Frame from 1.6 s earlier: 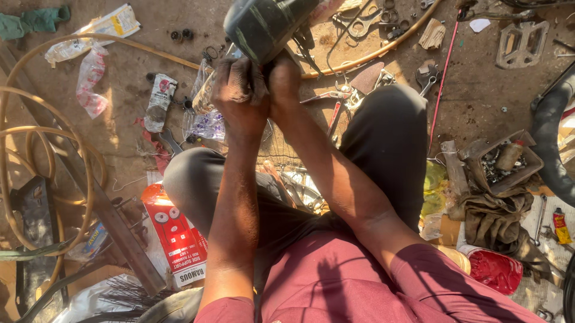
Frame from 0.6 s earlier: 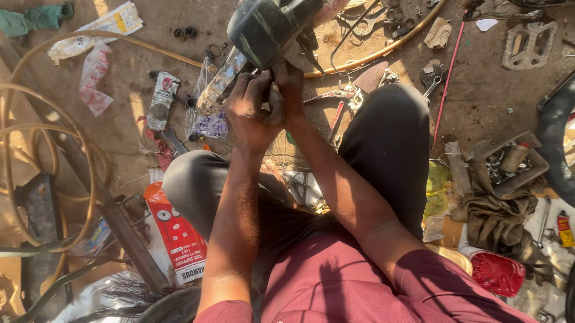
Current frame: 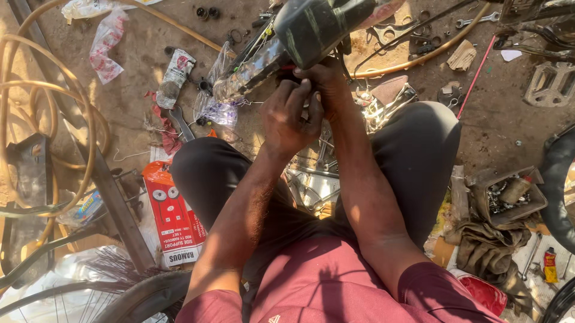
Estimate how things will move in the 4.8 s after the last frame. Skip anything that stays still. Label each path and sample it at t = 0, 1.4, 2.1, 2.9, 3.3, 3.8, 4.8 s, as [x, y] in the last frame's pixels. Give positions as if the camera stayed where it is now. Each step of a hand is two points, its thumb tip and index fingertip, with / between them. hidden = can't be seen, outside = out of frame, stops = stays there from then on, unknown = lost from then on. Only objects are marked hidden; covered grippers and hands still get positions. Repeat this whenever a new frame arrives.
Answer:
left hand: [312, 93]/[308, 80] [311, 81]/[309, 71] [287, 66]/[281, 58] [284, 62]/[277, 58] [288, 57]/[286, 53] [294, 61]/[290, 59] [316, 73]/[311, 68]
right hand: [300, 68]/[298, 59] [295, 74]/[291, 73] [305, 55]/[295, 66] [306, 53]/[299, 64] [305, 54]/[298, 60] [306, 47]/[298, 44] [306, 53]/[296, 51]

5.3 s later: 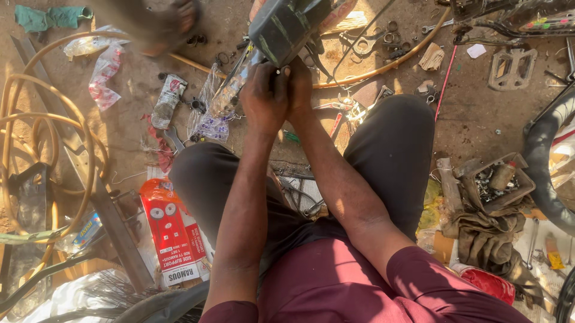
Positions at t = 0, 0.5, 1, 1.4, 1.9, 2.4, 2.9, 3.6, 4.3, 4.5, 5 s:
left hand: [284, 69]/[276, 70] [280, 72]/[274, 67] [265, 65]/[261, 60] [260, 67]/[256, 68] [263, 65]/[259, 67] stops
right hand: [282, 63]/[275, 59] [276, 70]/[269, 67] [282, 59]/[277, 68] [284, 60]/[279, 73] [283, 61]/[280, 65] stops

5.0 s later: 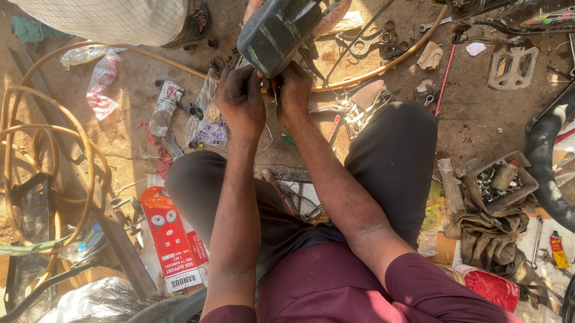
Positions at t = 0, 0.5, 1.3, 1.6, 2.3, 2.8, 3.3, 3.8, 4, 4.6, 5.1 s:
small red metal bicycle part with bolt: [274, 85] [274, 86] [275, 87] [274, 87] [272, 89] [290, 90] [276, 90] [274, 91] [275, 91] stops
left hand: [259, 70]/[255, 73] [258, 71]/[255, 74] [259, 72]/[254, 74] [257, 73]/[253, 74] [259, 77]/[256, 80] [308, 112]/[304, 105] [270, 81]/[264, 79] [257, 79]/[252, 71] [258, 80]/[252, 73] [257, 81]/[250, 84] [258, 79]/[255, 77]
right hand: [279, 62]/[273, 67] [279, 65]/[272, 68] [282, 65]/[275, 72] [279, 70]/[277, 76] [280, 62]/[273, 59] [295, 68]/[293, 72] [282, 68]/[276, 68] [277, 73]/[274, 69] [279, 74]/[276, 68] [279, 68]/[277, 65] [286, 61]/[283, 60]

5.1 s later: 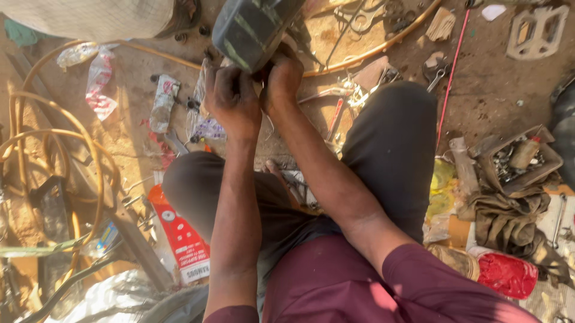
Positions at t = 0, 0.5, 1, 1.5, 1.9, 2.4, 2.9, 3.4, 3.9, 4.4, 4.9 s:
small red metal bicycle part with bolt: [261, 77] [260, 76] [261, 81] [259, 82] [274, 64] [261, 70] [265, 76] [260, 77] [261, 75] [267, 84] [265, 83]
left hand: [240, 70]/[236, 70] [244, 68]/[241, 66] [235, 69]/[230, 63] [236, 71]/[236, 56] [280, 83]/[275, 78] [253, 66]/[249, 61] [254, 66]/[249, 62] [258, 72]/[253, 77] [255, 76]/[251, 75] [250, 72]/[261, 78] [258, 74]/[257, 75]
right hand: [271, 48]/[267, 46] [277, 43]/[271, 43] [266, 59]/[260, 63] [268, 56]/[261, 50] [279, 46]/[272, 54] [262, 59]/[257, 55] [250, 65]/[257, 55] [271, 59]/[264, 57] [268, 59]/[261, 54] [264, 60]/[263, 56] [262, 61]/[261, 62]

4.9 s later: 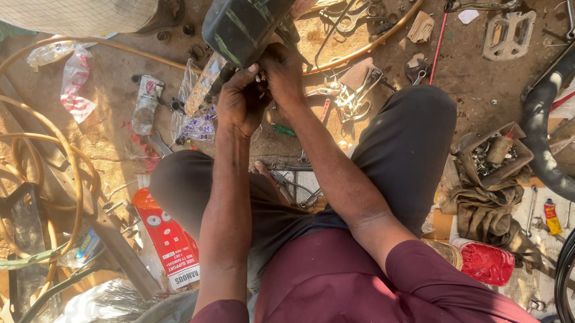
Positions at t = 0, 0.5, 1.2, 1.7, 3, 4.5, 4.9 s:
left hand: [254, 69]/[253, 71] [245, 68]/[253, 71] [266, 83]/[262, 70] [237, 65]/[230, 59] [239, 66]/[238, 71] [267, 78]/[260, 73] [253, 75]/[249, 70]
right hand: [258, 56]/[256, 58] [256, 57]/[251, 56] [264, 61]/[257, 58] [261, 57]/[258, 69] [262, 59]/[253, 54] [250, 62]/[247, 69] [252, 59]/[251, 67]

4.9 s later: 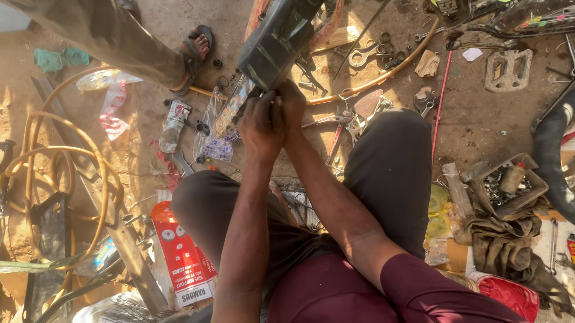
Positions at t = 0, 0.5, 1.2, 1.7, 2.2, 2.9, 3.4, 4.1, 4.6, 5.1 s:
left hand: [275, 99]/[272, 95] [256, 89]/[253, 87] [259, 90]/[257, 89] [263, 90]/[260, 94] [299, 108]/[295, 104] [265, 96]/[263, 97] [266, 91]/[264, 94] [289, 110]/[284, 107] [281, 103]/[277, 103] [267, 96]/[263, 95]
right hand: [274, 85]/[273, 93] [278, 78]/[274, 86] [279, 71]/[275, 77] [284, 71]/[277, 77] [286, 78]/[281, 83] [280, 82]/[276, 88] [286, 79]/[278, 77] [280, 92]/[272, 97] [284, 89]/[278, 97] [286, 83]/[278, 89]

